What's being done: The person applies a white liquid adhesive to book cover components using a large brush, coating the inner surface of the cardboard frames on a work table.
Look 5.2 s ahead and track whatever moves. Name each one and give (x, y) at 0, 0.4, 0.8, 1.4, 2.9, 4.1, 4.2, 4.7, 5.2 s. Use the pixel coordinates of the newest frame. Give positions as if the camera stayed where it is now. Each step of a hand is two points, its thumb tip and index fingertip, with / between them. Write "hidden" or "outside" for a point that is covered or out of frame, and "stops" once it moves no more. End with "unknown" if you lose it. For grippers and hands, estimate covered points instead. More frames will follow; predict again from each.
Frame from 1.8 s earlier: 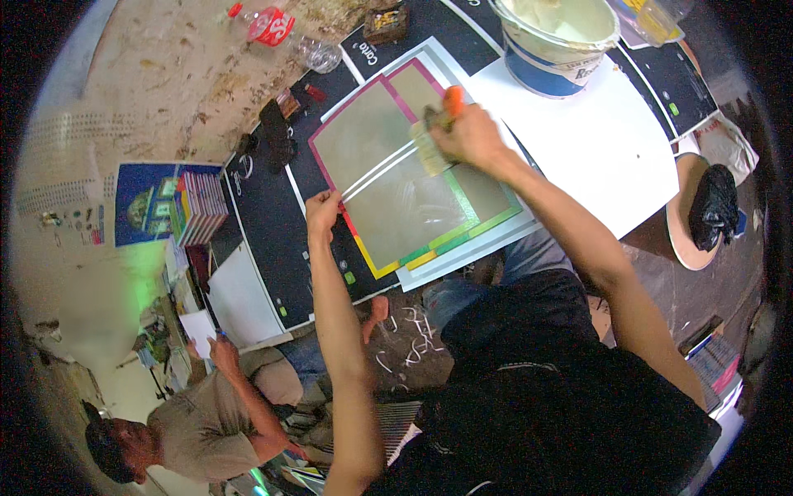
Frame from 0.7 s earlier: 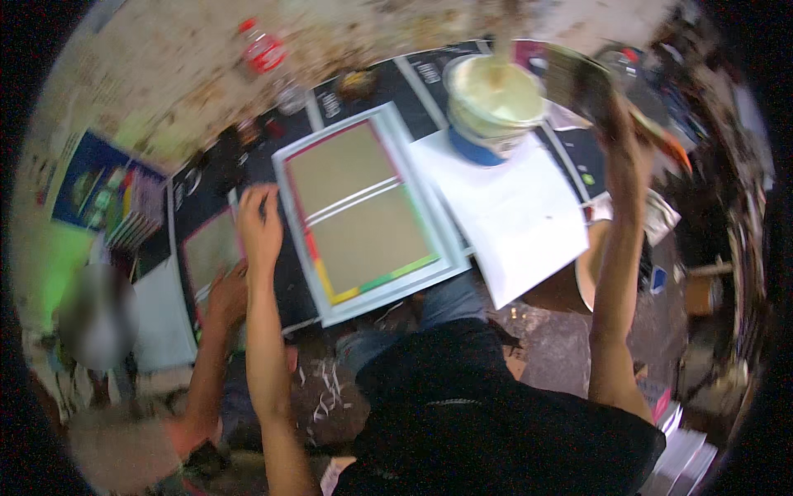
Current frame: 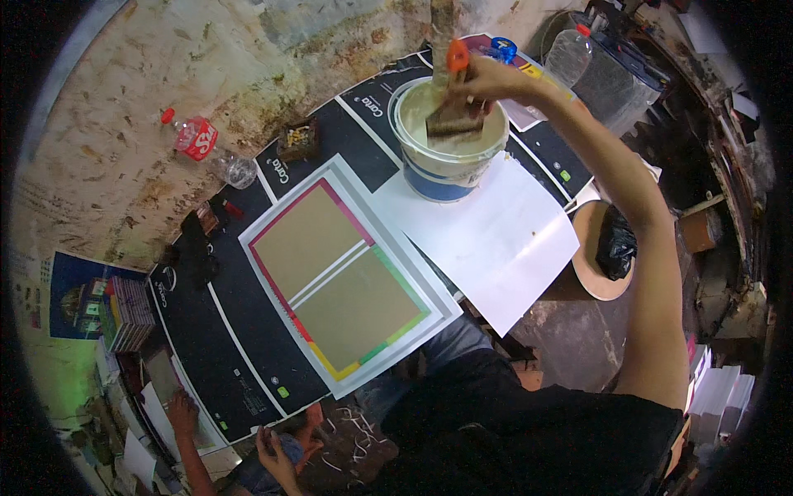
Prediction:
wide brush with orange-tipped handle: (456, 99) (497, 66) (516, 78) (460, 55) (449, 219) (380, 279) (395, 264) (320, 272) (414, 228)
left hand: (271, 431)/(259, 423) (292, 430)/(282, 421) (311, 454)/(308, 448) (302, 426)/(292, 412) (127, 365)/(117, 379) (299, 333)/(323, 322) (300, 334)/(325, 323) (295, 342)/(322, 329) (294, 340)/(323, 328)
right hand: (453, 97)/(458, 96) (488, 49)/(496, 55) (485, 62)/(500, 68) (438, 58)/(444, 50) (461, 210)/(440, 197) (374, 276)/(378, 272) (385, 264)/(386, 258) (333, 275)/(316, 269) (399, 229)/(405, 222)

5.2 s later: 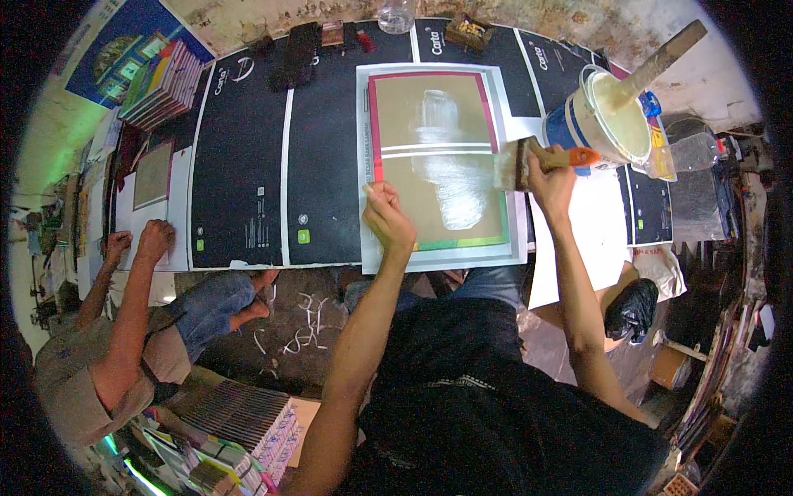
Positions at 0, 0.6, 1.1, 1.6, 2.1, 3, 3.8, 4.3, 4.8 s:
wide brush with orange-tipped handle: (538, 161) (516, 263) (515, 227) (499, 193) (485, 195) (519, 210) (449, 129) (480, 91) (482, 30)
left hand: (366, 187)/(394, 196) (352, 192)/(385, 196) (360, 188)/(389, 196) (374, 182)/(397, 196) (373, 182)/(394, 194) (369, 181)/(393, 195) (381, 183)/(395, 194) (399, 182)/(404, 194) (397, 186)/(402, 202)
right hand: (527, 153)/(531, 152) (529, 261)/(511, 257) (507, 220)/(516, 223) (489, 190)/(501, 189) (472, 195)/(488, 191) (499, 204)/(509, 206) (441, 128)/(452, 126) (480, 93)/(484, 87) (473, 54)/(478, 47)

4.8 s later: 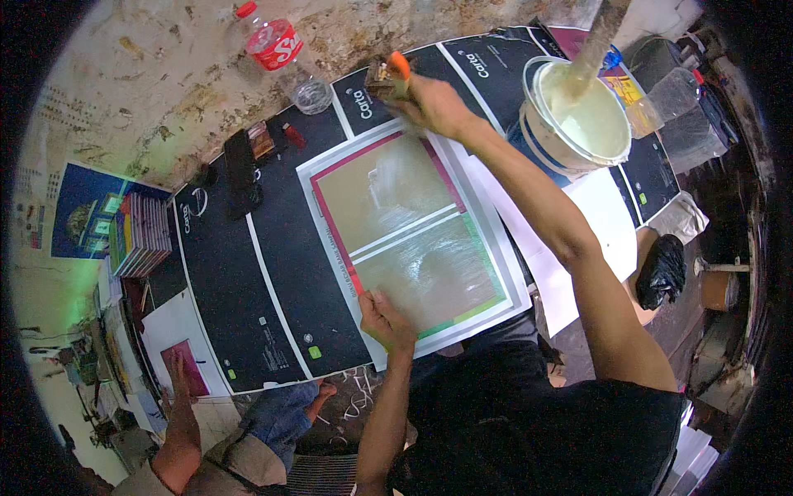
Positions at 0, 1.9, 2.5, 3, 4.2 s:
wide brush with orange-tipped handle: (393, 82) (447, 101) (510, 186) (552, 232) (345, 258)
left hand: (373, 293)/(386, 300) (371, 293)/(387, 294) (362, 293)/(384, 292) (362, 292)/(385, 294) (363, 137)/(360, 154)
right hand: (394, 115)/(398, 102) (423, 114)/(436, 111) (486, 187)/(495, 184) (531, 228)/(540, 236) (350, 265)/(333, 254)

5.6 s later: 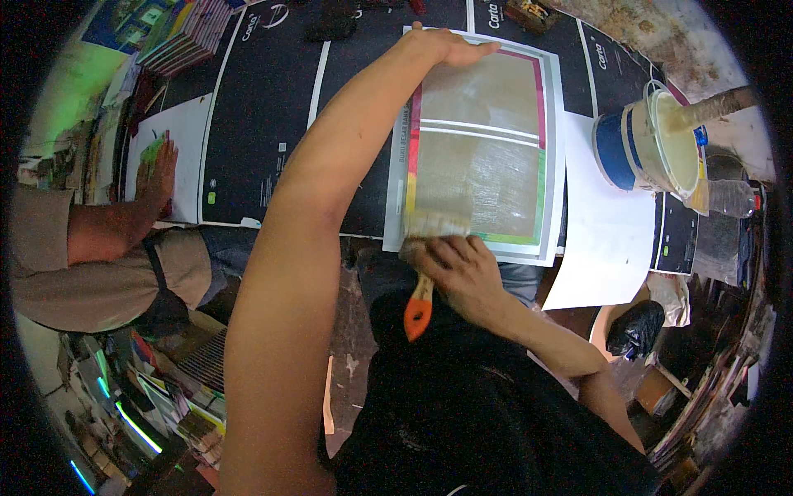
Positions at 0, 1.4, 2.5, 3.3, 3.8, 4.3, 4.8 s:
wide brush with orange-tipped handle: (428, 270) (491, 270) (543, 226) (507, 103) (545, 90) (484, 52) outside
left hand: (503, 51)/(462, 43) (499, 54)/(456, 43) (494, 56)/(449, 44) (454, 201)/(427, 153) (492, 238)/(485, 201) (503, 247)/(494, 207) (500, 245)/(489, 205)
right hand: (441, 272)/(424, 248) (499, 264)/(476, 241) (558, 225)/(542, 218) (502, 100)/(510, 108) (545, 97)/(549, 85) (495, 52)/(491, 42) (458, 16)/(456, 8)

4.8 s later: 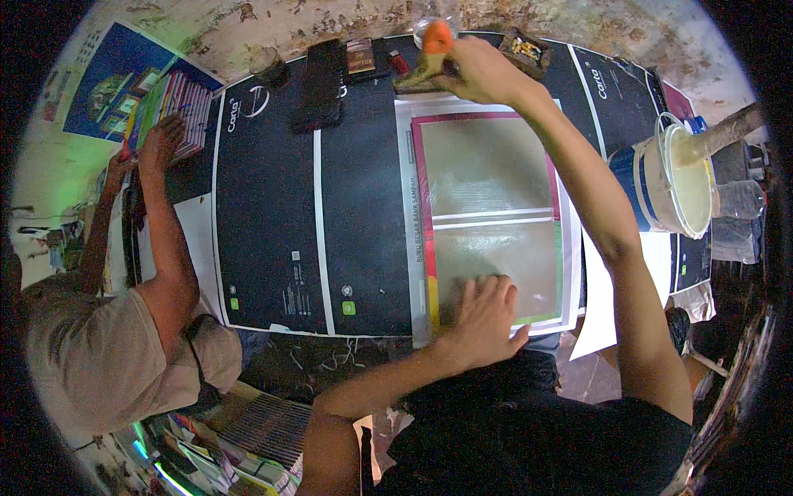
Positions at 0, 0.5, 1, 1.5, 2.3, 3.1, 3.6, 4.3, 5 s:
wide brush with orange-tipped handle: (429, 67) (454, 182) (500, 179) (526, 158) (577, 187) (619, 272) (623, 282) (651, 268) (613, 180)
cardboard book cover with colored edges: (491, 221) (491, 221) (491, 221) (491, 221) (491, 221) (491, 221) (487, 217) (492, 219) (485, 239)
left hand: (522, 328)/(507, 290) (472, 304)/(452, 263) (469, 306)/(444, 259) (448, 305)/(410, 250) (477, 264)/(456, 228) (421, 194)/(409, 185) (425, 195)/(413, 186) (409, 191)/(393, 188) (420, 266)/(415, 265)
right hand: (446, 85)/(443, 75) (474, 195)/(477, 187) (507, 213)/(516, 190) (522, 184)/(522, 153) (584, 191)/(590, 186) (628, 270)/(635, 256) (665, 271)/(644, 255) (659, 264)/(654, 238) (616, 184)/(611, 156)

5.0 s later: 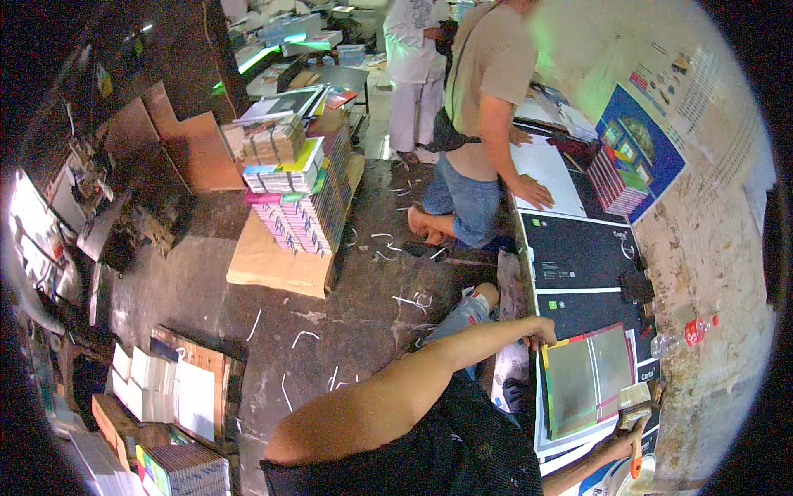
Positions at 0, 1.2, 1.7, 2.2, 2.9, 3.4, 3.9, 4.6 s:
wide brush with orange-tipped handle: (636, 424) (655, 383) (634, 414) (629, 405) (566, 423) outside outside (647, 392)
cardboard book cover with colored edges: (590, 377) (597, 369) (597, 369) (597, 369) (587, 367) (579, 330) (561, 257) (559, 225)
left hand: (551, 349)/(545, 347) (404, 162)/(365, 144) (338, 125)/(310, 118) (586, 311)/(583, 309) (573, 332)/(570, 331) (582, 293)/(575, 288) (587, 259)/(588, 249) (419, 298)/(421, 291)
right hand: (636, 424)/(645, 417) (654, 381)/(663, 374) (638, 415)/(640, 405) (632, 399)/(629, 404) (567, 423)/(564, 429) outside outside (653, 399)/(648, 393)

